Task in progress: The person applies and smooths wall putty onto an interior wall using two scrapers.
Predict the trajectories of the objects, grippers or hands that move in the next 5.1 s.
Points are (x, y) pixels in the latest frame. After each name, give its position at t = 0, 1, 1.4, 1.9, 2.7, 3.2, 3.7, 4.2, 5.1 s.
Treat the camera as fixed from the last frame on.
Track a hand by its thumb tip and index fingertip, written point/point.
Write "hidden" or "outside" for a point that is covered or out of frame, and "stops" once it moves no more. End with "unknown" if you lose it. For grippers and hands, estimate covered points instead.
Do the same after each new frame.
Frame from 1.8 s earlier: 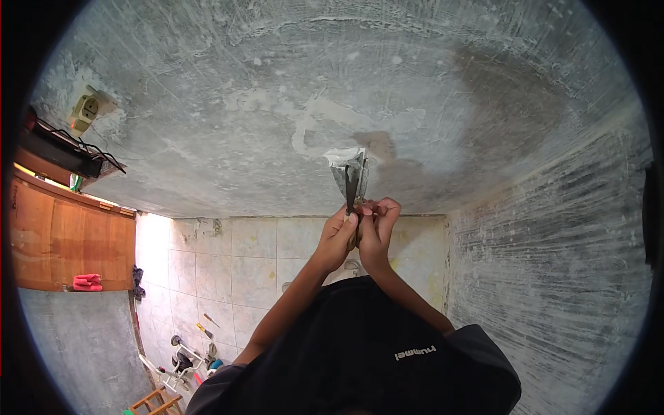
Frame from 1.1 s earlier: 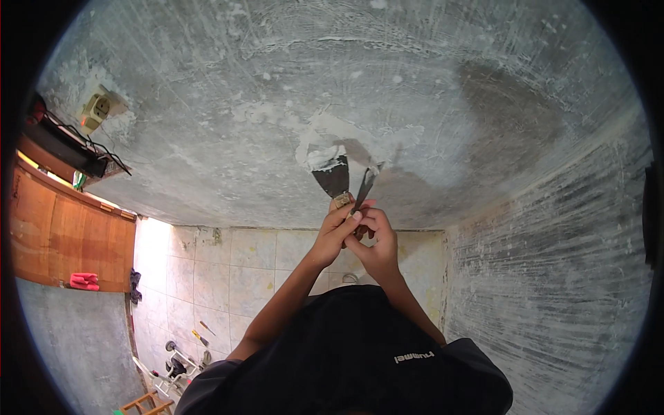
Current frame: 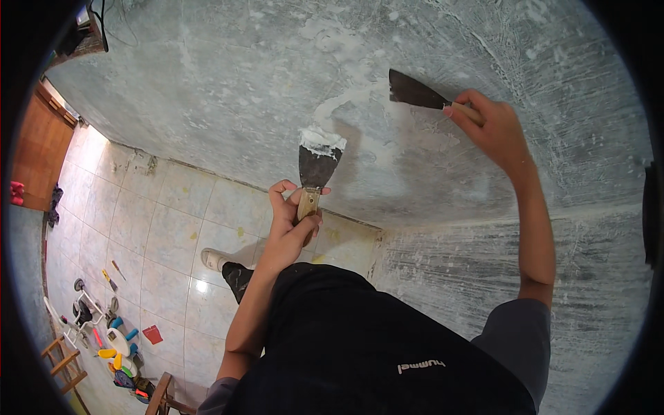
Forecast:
putty-laden scraper with wooden handle: (314, 178) (312, 175) (323, 173) (327, 170) (322, 162) (326, 157) (332, 155) (340, 167) (332, 164)
dark-bladed scraper with wooden handle: (431, 100) (425, 116) (427, 115) (426, 109) (416, 112) (418, 109) (414, 155) (401, 160) (430, 131)
left hand: (316, 219)/(298, 188) (314, 212)/(297, 177) (326, 206)/(311, 171) (328, 196)/(332, 176) (324, 184)/(332, 177) (329, 180)/(337, 173) (334, 179)/(342, 171) (339, 191)/(344, 182) (333, 186)/(339, 178)
right hand: (449, 113)/(463, 114) (428, 133)/(431, 143) (434, 134)/(434, 148) (431, 129)/(432, 140) (423, 134)/(426, 143) (424, 133)/(427, 141) (424, 171)/(426, 186) (418, 176)/(431, 198) (423, 148)/(418, 154)

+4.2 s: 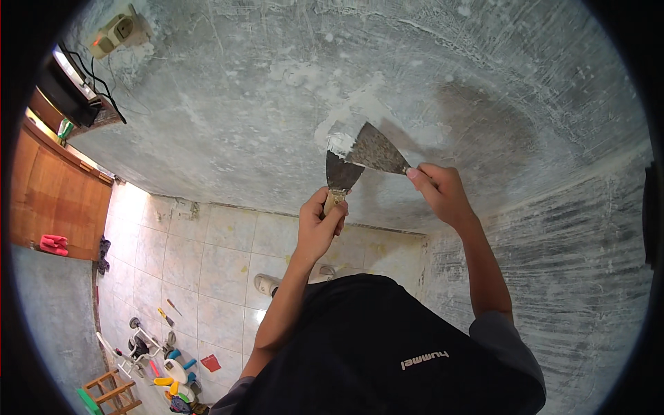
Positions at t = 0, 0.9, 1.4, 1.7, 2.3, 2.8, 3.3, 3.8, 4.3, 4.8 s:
putty-laden scraper with wooden handle: (339, 183) (333, 181) (294, 186) (289, 192) (304, 189) (306, 187) (306, 175) (302, 171) (303, 185) (297, 185)
dark-bladed scraper with wooden handle: (392, 162) (419, 126) (367, 123) (373, 124) (373, 136) (369, 125) (376, 164) (355, 192) (374, 127) (369, 123)
left hand: (343, 203)/(347, 195) (337, 201)/(343, 192) (302, 207)/(308, 196) (295, 213)/(301, 202) (306, 210)/(313, 201) (310, 210)/(316, 200) (311, 198)/(316, 189) (308, 191)/(313, 183) (307, 205)/(312, 195) (301, 207)/(307, 198)
right hand: (412, 173)/(431, 191) (415, 145)/(415, 152) (363, 136)/(352, 146) (369, 139)/(356, 146) (370, 146)/(357, 153) (365, 141)/(351, 145) (382, 179)/(367, 190) (367, 206)/(363, 220) (370, 141)/(362, 152) (362, 138)/(350, 145)

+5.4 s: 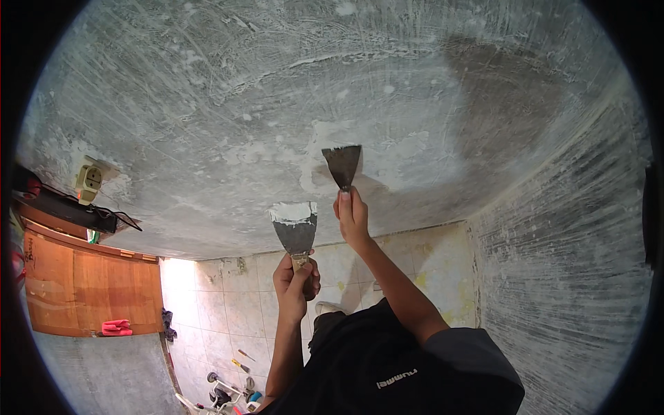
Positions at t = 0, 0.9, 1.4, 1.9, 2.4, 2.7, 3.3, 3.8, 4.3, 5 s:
putty-laden scraper with wooden handle: (298, 245) (298, 242) (304, 232) (288, 230) (292, 238) stops
dark-bladed scraper with wooden handle: (344, 179) (344, 176) (352, 216) (368, 217) (353, 167) (345, 167) (349, 170) (347, 174) (337, 169) (345, 191)
left hand: (306, 265)/(311, 253) (306, 263)/(311, 250) (311, 250)/(315, 240) (298, 247)/(303, 236) (302, 255)/(305, 244) stops
right hand: (343, 190)/(339, 200) (343, 189)/(341, 202) (365, 229)/(369, 242) (376, 231)/(388, 245) (356, 181)/(351, 193) (343, 178)/(337, 189) (347, 179)/(341, 188) (345, 183)/(339, 195) (337, 180)/(332, 192) (348, 202)/(345, 216)

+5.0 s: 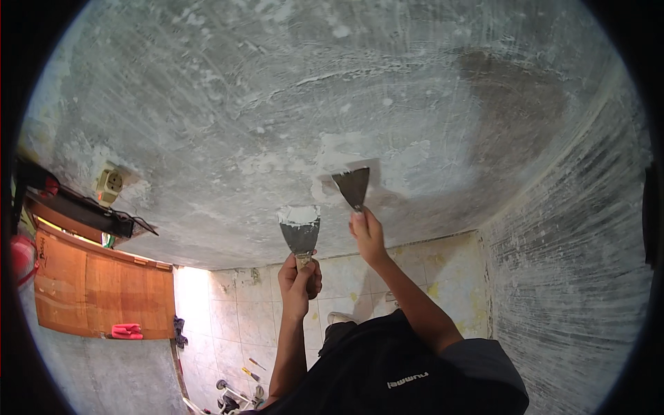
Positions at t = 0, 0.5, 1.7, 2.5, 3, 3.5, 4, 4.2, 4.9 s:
putty-laden scraper with wooden handle: (302, 247) (313, 246) (299, 259) (302, 258) (303, 256) (316, 255) (302, 250) (303, 250) (308, 253)
dark-bladed scraper with wooden handle: (356, 199) (346, 230) (350, 166) (363, 167) (353, 181) (349, 238) (383, 212) (384, 176) (376, 166)
left hand: (310, 262)/(314, 252) (320, 262)/(323, 253) (307, 274)/(311, 263) (310, 273)/(314, 264) (312, 273)/(315, 263) (323, 268)/(325, 260) (310, 263)/(314, 255) unknown
right hand: (358, 210)/(355, 223) (360, 245)/(377, 256) (351, 180)/(346, 192) (363, 182)/(360, 197) (355, 192)/(354, 206) (364, 246)/(381, 258) (388, 227)/(402, 242) (384, 192)/(386, 210) (378, 181)/(371, 195)

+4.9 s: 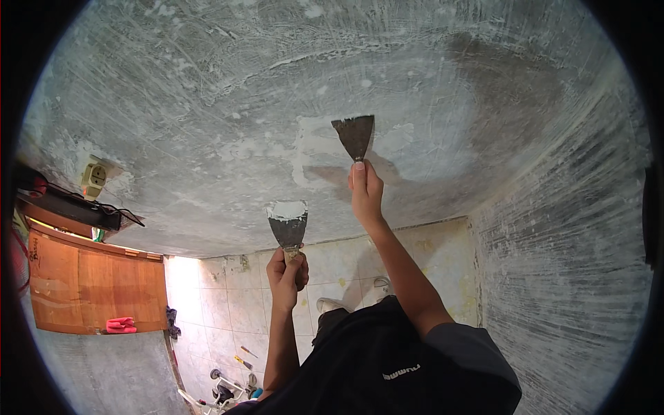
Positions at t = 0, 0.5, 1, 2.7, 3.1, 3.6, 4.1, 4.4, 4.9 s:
dark-bladed scraper with wooden handle: (358, 151) (360, 166) (329, 220) (359, 163) (352, 174) (321, 226) (363, 180) (357, 153) (350, 160)
right hand: (360, 166)/(354, 181) (363, 176)/(359, 191) (343, 232)/(356, 244) (361, 173)/(362, 186) (356, 185)/(356, 198) (337, 237)/(348, 252) (368, 196)/(370, 214) (361, 166)/(357, 182) (352, 171)/(352, 184)

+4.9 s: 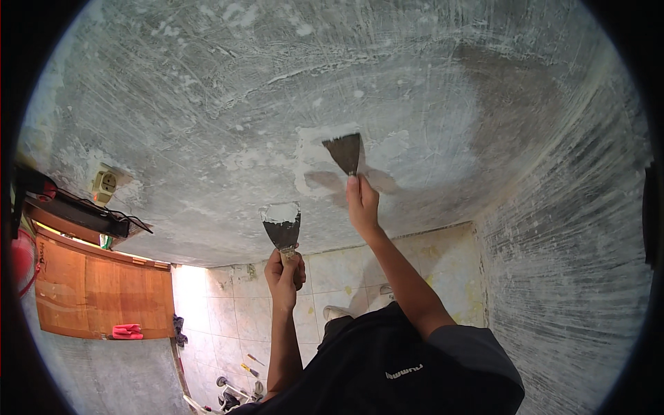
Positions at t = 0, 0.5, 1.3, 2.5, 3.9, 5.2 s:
dark-bladed scraper with wooden handle: (350, 167) (346, 184) (337, 247) (348, 179) (352, 233) (353, 173)
right hand: (351, 177)/(352, 191) (351, 195)/(350, 210) (347, 256)/(360, 269) (347, 187)/(343, 200) (357, 244)/(364, 262) (354, 184)/(340, 195)

